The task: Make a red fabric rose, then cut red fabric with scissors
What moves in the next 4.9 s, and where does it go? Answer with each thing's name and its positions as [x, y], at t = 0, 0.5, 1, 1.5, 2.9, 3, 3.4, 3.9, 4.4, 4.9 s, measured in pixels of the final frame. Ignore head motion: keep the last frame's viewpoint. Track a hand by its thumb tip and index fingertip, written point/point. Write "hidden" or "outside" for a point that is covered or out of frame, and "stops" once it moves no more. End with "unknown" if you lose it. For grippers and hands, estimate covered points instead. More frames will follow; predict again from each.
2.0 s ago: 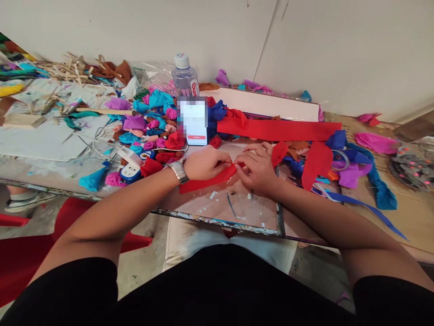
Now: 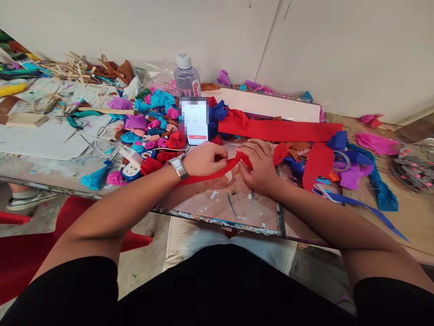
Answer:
red fabric strip: [233, 161] [230, 157] [231, 144] [234, 137] [240, 170] [239, 175] [234, 175] [241, 173] [248, 171] [243, 175]
left hand: [225, 162]/[221, 167] [225, 152]/[219, 158] [220, 138]/[216, 145] [217, 138]/[223, 141] [234, 165]/[225, 170] [237, 169]/[232, 173] [234, 171]/[233, 173] [243, 166]/[238, 171] [247, 166]/[242, 168] [236, 174]/[228, 174]
right hand: [241, 162]/[235, 150] [240, 163]/[235, 154] [232, 178]/[227, 175] [242, 159]/[244, 151] [249, 170]/[246, 160] [242, 171]/[243, 163] [234, 169]/[235, 161] [245, 162]/[246, 166] [253, 166]/[256, 172] [249, 173]/[246, 174]

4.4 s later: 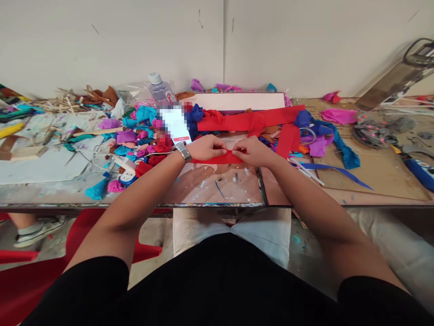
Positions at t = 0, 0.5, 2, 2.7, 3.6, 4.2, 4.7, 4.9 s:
left hand: [226, 153]/[224, 157] [219, 162]/[213, 164] [222, 162]/[219, 164] [221, 162]/[220, 167] [223, 158]/[223, 160] [220, 157]/[224, 158] [218, 159]/[223, 160] [215, 158]/[221, 160]
right hand: [232, 153]/[237, 158] [230, 159]/[229, 161] [228, 159]/[232, 164] [228, 163]/[228, 163] [230, 157]/[232, 159] stops

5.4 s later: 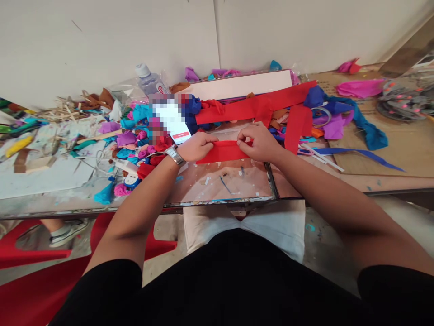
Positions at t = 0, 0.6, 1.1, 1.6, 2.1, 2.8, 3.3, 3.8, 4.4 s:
left hand: [211, 147]/[213, 152] [225, 154]/[221, 158] [225, 154]/[220, 157] [226, 155]/[222, 158] [227, 149]/[221, 156] [227, 147]/[223, 153] [226, 146]/[223, 151] [225, 145]/[220, 153] [227, 147]/[226, 149]
right hand: [238, 143]/[242, 146] [229, 152]/[231, 152] [231, 152]/[230, 152] [230, 150]/[229, 150] [229, 149]/[228, 151] [229, 148]/[228, 149] [230, 145]/[231, 146] stops

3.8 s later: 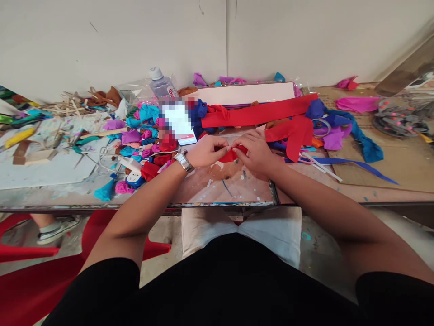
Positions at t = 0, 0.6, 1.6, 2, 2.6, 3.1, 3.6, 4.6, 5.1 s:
red fabric strip: [230, 156] [233, 155] [234, 154] [233, 153] [232, 144] [233, 145] [233, 152] [230, 157] [231, 161]
left hand: [230, 149]/[224, 156] [232, 151]/[230, 153] [231, 151]/[230, 153] [229, 153]/[229, 154] [215, 145]/[223, 141] [224, 146]/[222, 144] [227, 151]/[223, 152] [226, 164]/[220, 163] [230, 158]/[227, 160]
right hand: [234, 149]/[234, 149] [237, 149]/[236, 150] [236, 149]/[236, 150] [236, 150]/[236, 151] [241, 143]/[243, 145] [241, 144]/[242, 146] [238, 148]/[238, 150] [233, 156]/[234, 158] [233, 154]/[234, 157]

